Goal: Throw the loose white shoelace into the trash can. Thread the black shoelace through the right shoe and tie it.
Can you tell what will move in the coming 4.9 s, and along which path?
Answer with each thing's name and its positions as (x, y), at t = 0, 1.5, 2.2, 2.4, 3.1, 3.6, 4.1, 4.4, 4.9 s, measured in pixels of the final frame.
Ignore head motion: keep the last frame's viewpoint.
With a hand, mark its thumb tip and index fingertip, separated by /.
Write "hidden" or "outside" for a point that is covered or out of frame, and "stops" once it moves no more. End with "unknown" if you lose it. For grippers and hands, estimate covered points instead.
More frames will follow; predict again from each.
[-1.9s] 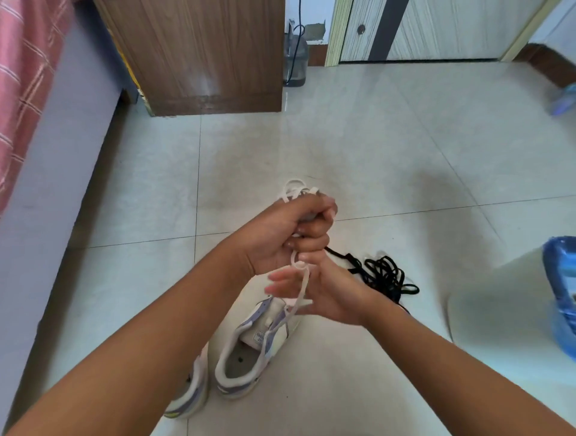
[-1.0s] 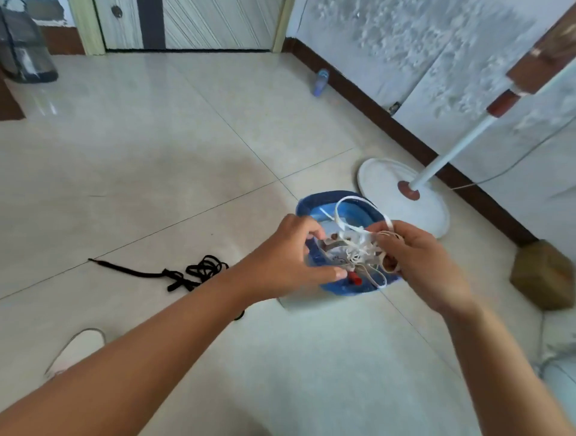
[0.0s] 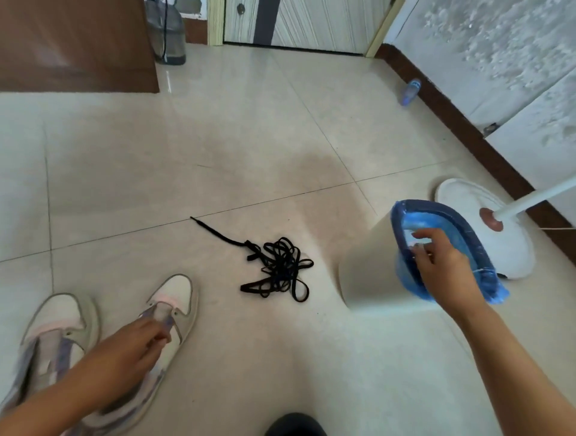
black shoelace: (275, 263) (275, 263) (271, 262) (266, 272) (249, 185) (203, 156) (172, 238) (114, 172) (115, 175)
white and purple sneaker: (148, 351) (148, 351) (154, 340) (147, 305) (140, 311) stops
left hand: (164, 342)/(164, 348) (209, 319)/(212, 321) (116, 433)/(134, 405) (152, 384)/(152, 351) (156, 157)/(156, 180) outside (111, 162)/(130, 174) (69, 173)/(67, 198) outside
right hand: (419, 243)/(412, 235) (423, 245)/(419, 235) (257, 294)/(259, 293) (256, 260)/(264, 271) (308, 188)/(304, 197) (340, 122)/(338, 146) (159, 177)/(167, 198) (162, 168)/(177, 188) (285, 174)/(294, 187)

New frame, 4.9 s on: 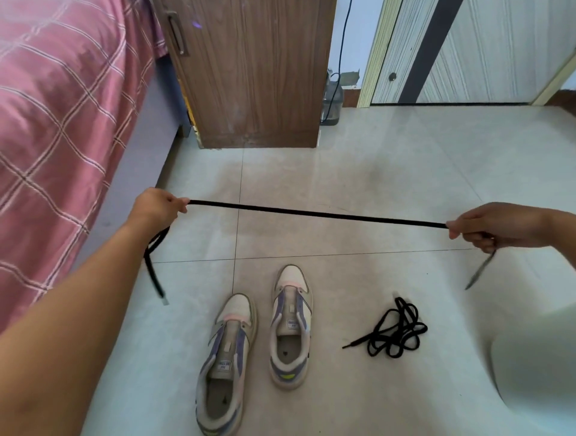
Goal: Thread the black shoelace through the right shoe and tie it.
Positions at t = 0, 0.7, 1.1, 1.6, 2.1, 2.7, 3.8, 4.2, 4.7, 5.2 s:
black shoelace: (301, 213) (302, 197) (299, 197) (303, 204) (303, 248) (299, 264) (304, 267) stops
white and purple sneaker: (291, 325) (291, 325) (291, 325) (291, 325) (291, 325) (291, 325) (291, 325) (291, 325) (325, 408) (321, 423)
left hand: (186, 196)/(184, 210) (282, 280)/(286, 289) (270, 299)/(276, 315) (206, 257)/(219, 262) (210, 85)/(223, 97) (299, 338)/(306, 348) (301, 353)/(300, 350) (309, 356)/(308, 356) (306, 357)/(308, 356) (307, 378)/(311, 359)
right hand: (450, 231)/(456, 245) (314, 273)/(316, 286) (302, 253)/(301, 263) (345, 205)/(336, 214) (404, 92)/(397, 98) (335, 344)/(330, 354) (347, 368)/(348, 358) (345, 361)/(343, 356) (337, 358)/(336, 356) (333, 376)/(335, 381)

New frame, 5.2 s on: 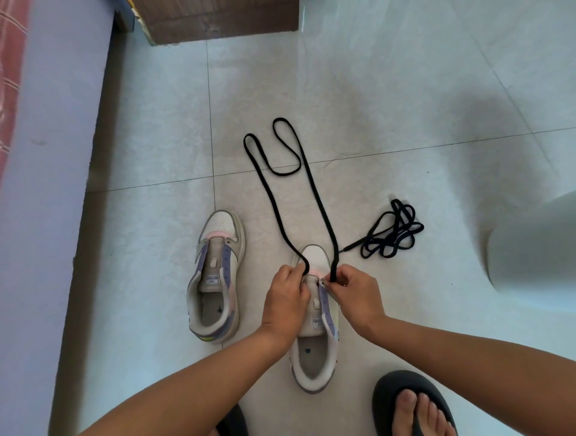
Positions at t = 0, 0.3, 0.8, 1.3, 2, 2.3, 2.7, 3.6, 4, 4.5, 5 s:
white and purple sneaker: (315, 319) (312, 320) (321, 313) (323, 312) (334, 298) (332, 292) (333, 290) (321, 285) (308, 274) (309, 280) (309, 280)
left hand: (299, 283)/(302, 266) (297, 280)/(300, 267) (295, 279)/(299, 268) (297, 277)/(296, 267) (305, 275)/(299, 264) (306, 272)/(299, 262) (304, 268)/(296, 256) (304, 281)/(296, 279) (295, 272)/(280, 254) (293, 246)/(292, 235) (294, 245)/(290, 239)
right hand: (326, 279)/(328, 283) (309, 290)/(327, 260) (334, 302)/(325, 281) (344, 301)/(332, 288) (323, 271)/(329, 275) (322, 262)/(313, 262) (315, 269)/(321, 270) (320, 267)/(314, 260) (318, 251)/(306, 248) (299, 238)/(300, 231) (293, 247)/(294, 235)

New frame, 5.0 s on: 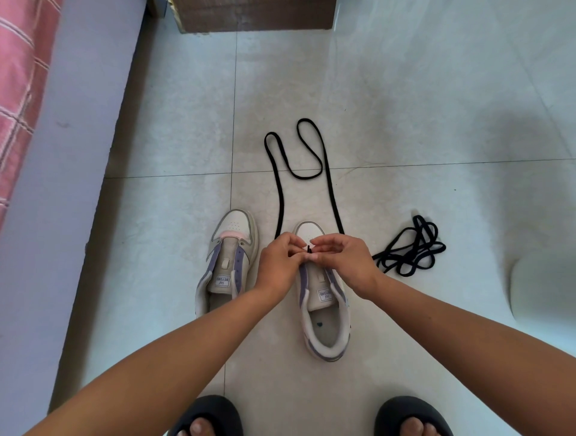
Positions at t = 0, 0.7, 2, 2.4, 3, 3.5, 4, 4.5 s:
black shoelace: (308, 178) (308, 177) hidden hidden (309, 188) (320, 181) (328, 192) (332, 191)
white and purple sneaker: (321, 291) (321, 291) (320, 279) (321, 283) (321, 283) (326, 287) (328, 310) (328, 310)
left hand: (309, 254)/(306, 247) (311, 258)/(314, 249) (348, 335)/(337, 295) (311, 263)/(337, 289) (325, 323)/(312, 321) (300, 282)/(303, 264) (294, 244)/(282, 241) (312, 209)/(308, 211)
right hand: (308, 256)/(311, 244) (313, 246)/(309, 248) unknown

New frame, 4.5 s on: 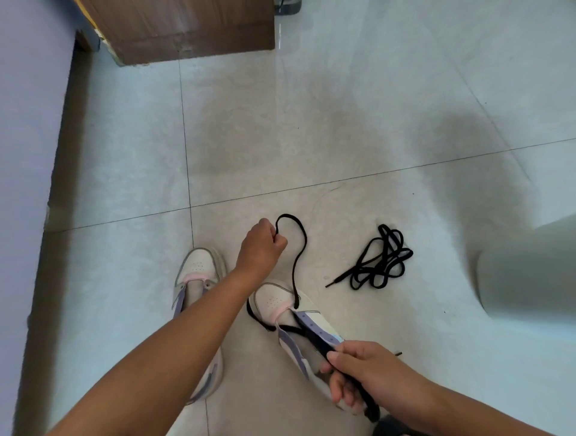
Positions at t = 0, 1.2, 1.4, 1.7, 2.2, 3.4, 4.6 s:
black shoelace: (292, 218) (318, 324) (321, 325) (317, 343) (323, 336) (313, 264) (300, 276)
white and purple sneaker: (304, 340) (309, 291) stops
left hand: (277, 236)/(273, 239) (277, 257)/(298, 226) (284, 280)/(286, 299) (316, 312)/(338, 333) (290, 297)/(274, 293) (299, 358)/(314, 379) (271, 271)/(323, 306)
right hand: (327, 351)/(321, 371) (351, 418)/outside (332, 399)/(340, 430) (331, 372)/(322, 419) (304, 306)/(292, 315) (333, 189)/(321, 196) (305, 360)/(297, 374)

